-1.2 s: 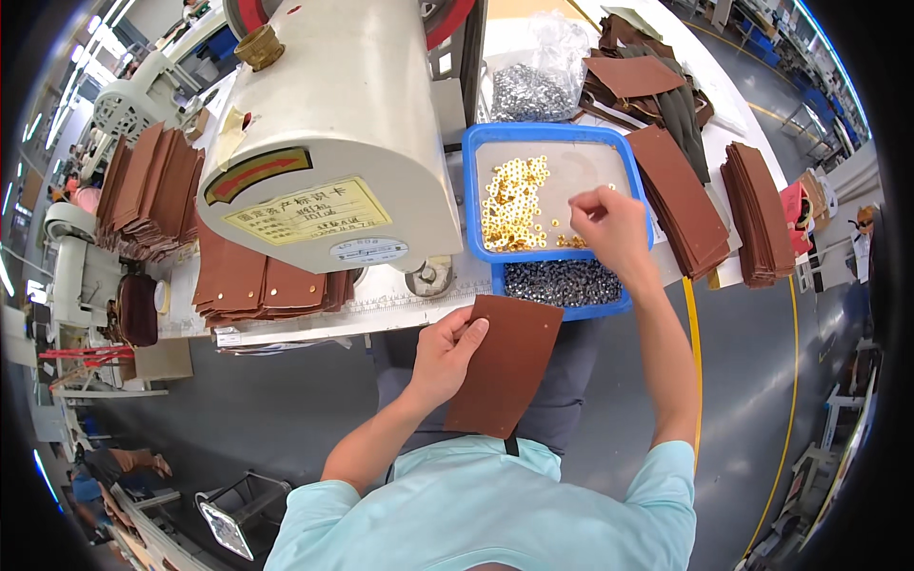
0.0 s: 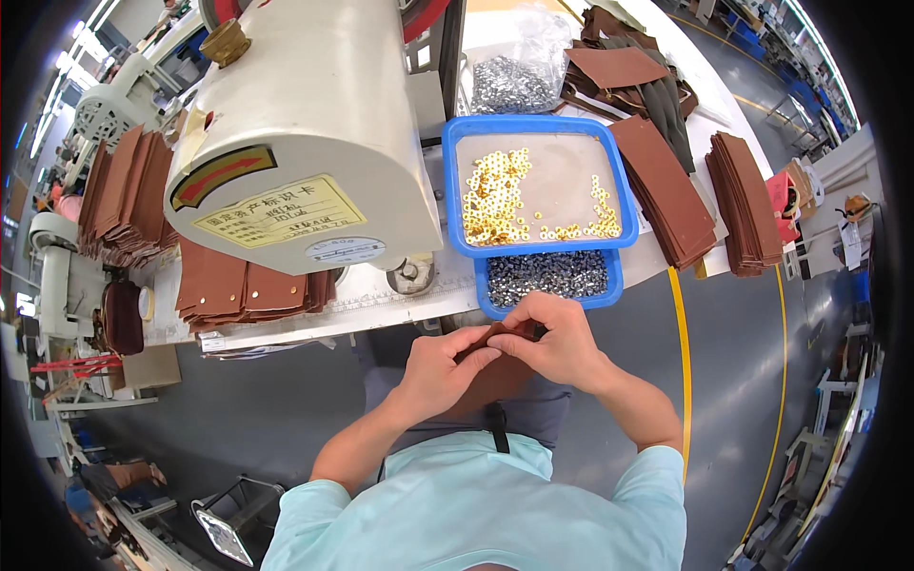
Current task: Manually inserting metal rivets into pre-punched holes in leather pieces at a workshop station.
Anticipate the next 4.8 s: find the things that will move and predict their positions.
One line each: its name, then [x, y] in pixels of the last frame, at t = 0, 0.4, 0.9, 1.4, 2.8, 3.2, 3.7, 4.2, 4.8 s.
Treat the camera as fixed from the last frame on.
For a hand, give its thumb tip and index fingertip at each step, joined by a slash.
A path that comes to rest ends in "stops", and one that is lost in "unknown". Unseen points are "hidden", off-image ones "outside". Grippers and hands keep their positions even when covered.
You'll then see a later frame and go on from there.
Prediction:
brown leather piece with white backing: [497, 368] [521, 360] [496, 360] [478, 367] [478, 380] [471, 370] [459, 371] [488, 380] [492, 378]
left hand: [491, 349]/[494, 326] [491, 361]/[498, 346] [485, 383]/[490, 380] [487, 392]/[493, 390] [457, 372]/[462, 360] [473, 375]/[465, 356] [431, 357]/[422, 341] [468, 374]/[470, 357] [456, 344]/[471, 337]
right hand: [500, 336]/[508, 322] [554, 280]/[551, 272] [534, 319]/[532, 308] [506, 382]/[502, 382] [474, 379]/[472, 364] [476, 374]/[482, 364] [491, 365]/[487, 347] [541, 230]/[538, 214] [552, 208]/[552, 205]

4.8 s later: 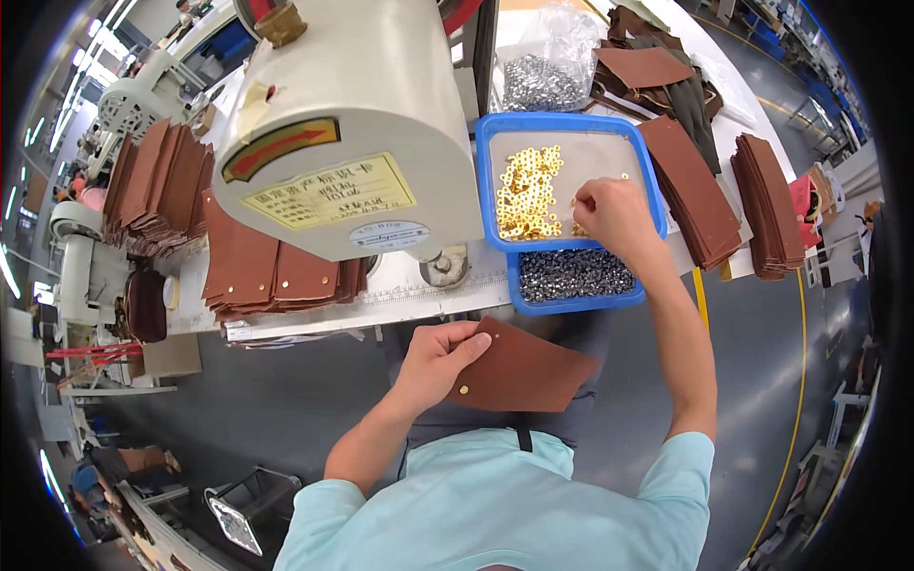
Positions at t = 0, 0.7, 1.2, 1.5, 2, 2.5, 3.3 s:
brown leather piece with white backing: [520, 371] [516, 360] [504, 353] [505, 360] [506, 364] [515, 346] [506, 351]
left hand: [486, 336]/[500, 330] [495, 332]/[508, 326] [492, 325]/[506, 317] [497, 328]/[511, 320] [499, 353]/[501, 336] [493, 376]/[497, 372] [502, 390]/[508, 383]
right hand: [583, 205]/[582, 202] [584, 201]/[584, 198] [526, 326]/[523, 314] [519, 336]/[520, 325] [519, 340]/[520, 326] [573, 285]/[569, 278] [530, 372]/[522, 370]

